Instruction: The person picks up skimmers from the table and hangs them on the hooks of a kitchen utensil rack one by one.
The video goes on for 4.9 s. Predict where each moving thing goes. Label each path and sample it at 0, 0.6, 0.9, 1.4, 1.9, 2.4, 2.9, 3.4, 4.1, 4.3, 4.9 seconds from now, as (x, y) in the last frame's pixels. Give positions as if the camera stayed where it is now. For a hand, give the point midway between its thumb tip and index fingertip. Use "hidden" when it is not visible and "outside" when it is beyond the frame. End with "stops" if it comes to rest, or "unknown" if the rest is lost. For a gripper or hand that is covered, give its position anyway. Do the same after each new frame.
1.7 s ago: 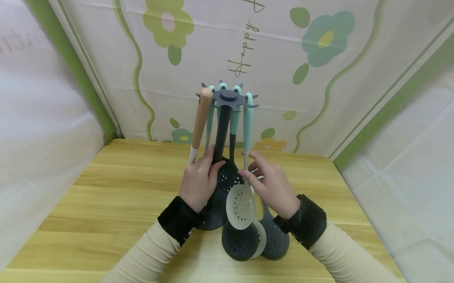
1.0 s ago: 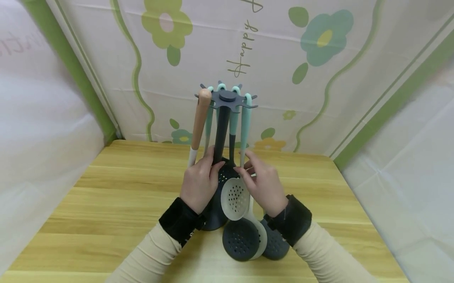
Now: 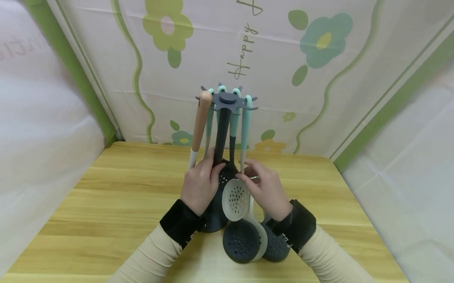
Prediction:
dark gray skimmer with mint handle: (270, 237) (270, 237) (270, 237) (270, 237) (270, 237) (270, 237) (267, 213) (268, 212) (272, 196) (273, 190) (265, 175)
right hand: (238, 171) (242, 175) (248, 178) (258, 182) (266, 190) (268, 203) (268, 210) (268, 213) (273, 198) (273, 191) (265, 179)

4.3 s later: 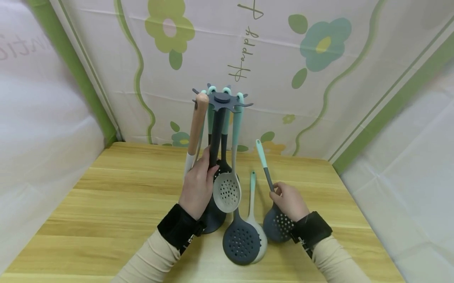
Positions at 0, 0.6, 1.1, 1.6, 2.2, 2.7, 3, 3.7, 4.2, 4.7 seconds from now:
dark gray skimmer with mint handle: (272, 190) (264, 175) (262, 170) (262, 168) (262, 172) (260, 174) (258, 173) (249, 174) (233, 170) (228, 165)
right hand: (272, 192) (264, 180) (263, 177) (261, 181) (262, 184) (261, 186) (259, 186) (251, 189) (233, 189) (226, 183)

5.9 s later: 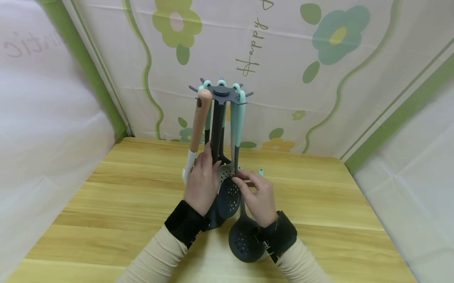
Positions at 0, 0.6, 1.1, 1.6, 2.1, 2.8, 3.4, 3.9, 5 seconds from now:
white skimmer with mint handle: (259, 214) (259, 214) (259, 214) (259, 214) (259, 214) (259, 214) (259, 212) (261, 208) (276, 186)
right hand: (234, 176) (235, 177) (238, 178) (255, 177) (256, 190) (258, 198) (257, 208) (263, 198) (277, 181)

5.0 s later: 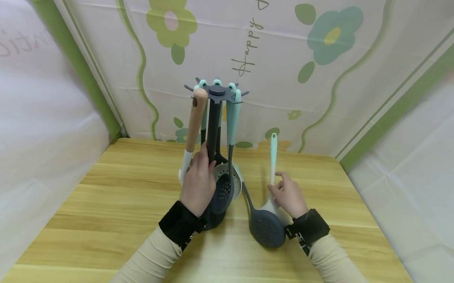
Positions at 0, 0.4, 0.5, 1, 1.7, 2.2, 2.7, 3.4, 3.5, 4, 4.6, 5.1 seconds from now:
white skimmer with mint handle: (272, 186) (276, 178) (276, 176) (273, 170) (272, 166) (270, 164) (268, 164) (259, 167) (259, 168) (256, 168) (255, 167) (251, 168)
right hand: (273, 181) (276, 175) (276, 174) (273, 173) (272, 170) (270, 169) (268, 170) (261, 175) (260, 176) (258, 177) (257, 177) (254, 177)

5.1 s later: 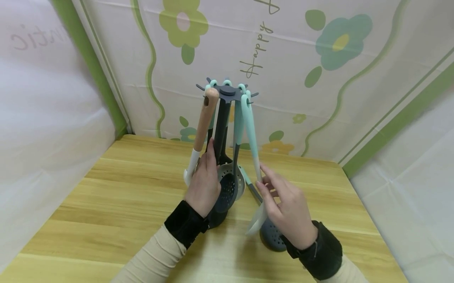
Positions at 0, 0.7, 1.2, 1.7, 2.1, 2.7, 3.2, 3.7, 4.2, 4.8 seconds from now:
white skimmer with mint handle: (258, 168) (248, 167) (241, 164) stops
dark gray skimmer with mint handle: (260, 201) (260, 201) (260, 201) (260, 201) (260, 201) (260, 201) (260, 201) (260, 201) (260, 201) (271, 204)
right hand: (259, 177) (248, 180) (242, 183) (242, 184) (245, 184) (251, 186) (256, 190) (260, 197) (261, 204) (263, 210)

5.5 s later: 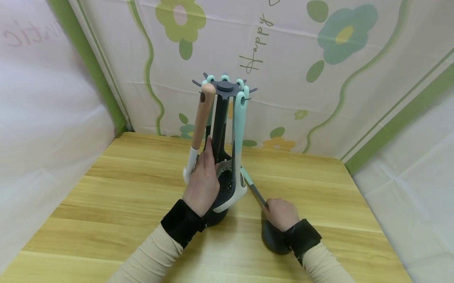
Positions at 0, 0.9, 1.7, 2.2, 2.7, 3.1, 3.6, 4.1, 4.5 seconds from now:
dark gray skimmer with mint handle: (267, 208) (273, 206) (266, 185) (266, 179) (265, 181) (254, 183) hidden hidden hidden
right hand: (267, 213) (271, 208) (270, 193) (271, 190) (269, 191) (264, 193) (258, 197) (248, 199) (239, 198)

